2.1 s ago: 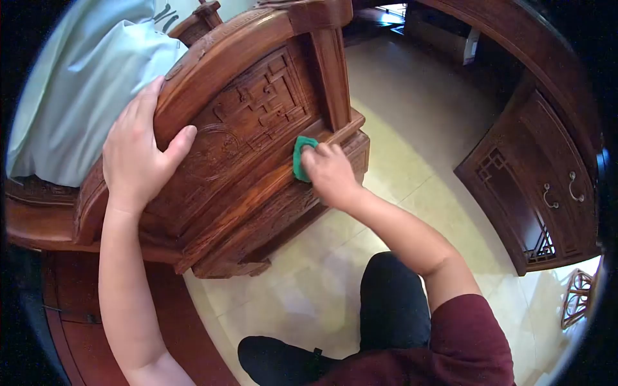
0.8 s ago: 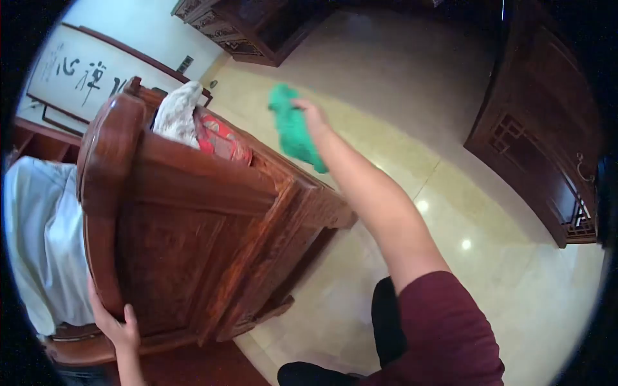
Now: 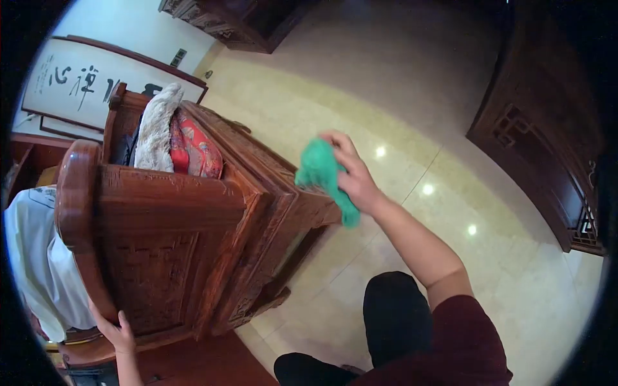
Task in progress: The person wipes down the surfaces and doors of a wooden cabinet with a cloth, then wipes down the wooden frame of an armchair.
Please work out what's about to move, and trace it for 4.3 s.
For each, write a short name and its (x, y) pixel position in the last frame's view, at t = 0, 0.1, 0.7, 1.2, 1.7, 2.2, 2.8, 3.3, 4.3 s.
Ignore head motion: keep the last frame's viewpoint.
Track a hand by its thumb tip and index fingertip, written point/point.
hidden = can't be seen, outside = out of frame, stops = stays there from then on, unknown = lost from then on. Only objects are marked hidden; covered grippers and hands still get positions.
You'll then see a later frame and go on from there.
green cleaning cloth: (325, 176) (286, 185) (263, 250) (237, 320) (316, 215) (329, 186) (323, 235) (299, 280) hidden
left hand: (116, 310)/(88, 297) (116, 310)/(88, 299) (115, 304)/(88, 288) (114, 309)/(90, 294) (115, 306)/(90, 289) (111, 302)/(88, 287) (121, 311)/(98, 292) (137, 324)/(111, 300) (152, 339)/(128, 316)
right hand: (325, 174)/(323, 159) (291, 190)/(282, 168) (259, 270)/(257, 264) (229, 335)/(220, 337) (325, 229)/(315, 232) (329, 187)/(336, 177) (313, 250)/(307, 241) (288, 283)/(283, 275) (273, 297)/(271, 287)

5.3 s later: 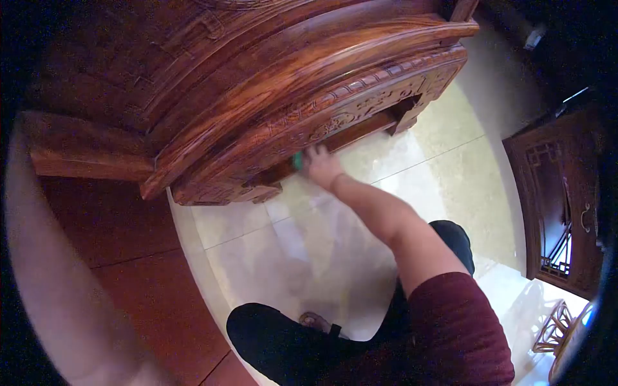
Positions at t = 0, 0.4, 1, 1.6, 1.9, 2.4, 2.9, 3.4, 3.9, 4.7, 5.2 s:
green cleaning cloth: (299, 161) (402, 135) (381, 113) (244, 205) (255, 195) (257, 201) (279, 187) (309, 169) (323, 148) (289, 166) (374, 116)
right hand: (310, 167)/(307, 157) (375, 120)/(378, 118) (384, 107)/(386, 107) (248, 204)/(243, 201) (266, 185)/(257, 184) (258, 194)/(254, 193) (316, 138)/(318, 127) (314, 177)/(310, 172) (333, 151)/(329, 141) (298, 172)/(287, 164) (377, 124)/(374, 116)

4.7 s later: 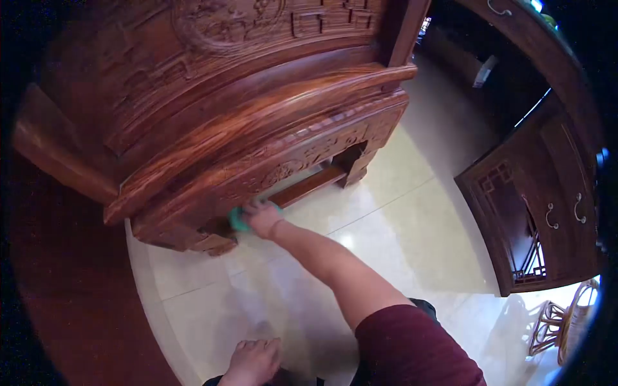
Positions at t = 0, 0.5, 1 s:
green cleaning cloth: (244, 217) (325, 169) (408, 124)
left hand: (285, 359)/(278, 341) (275, 360)/(272, 338) (268, 351)/(262, 330)
right hand: (252, 223)/(243, 216) (328, 176)/(325, 169) (400, 144)/(402, 116)

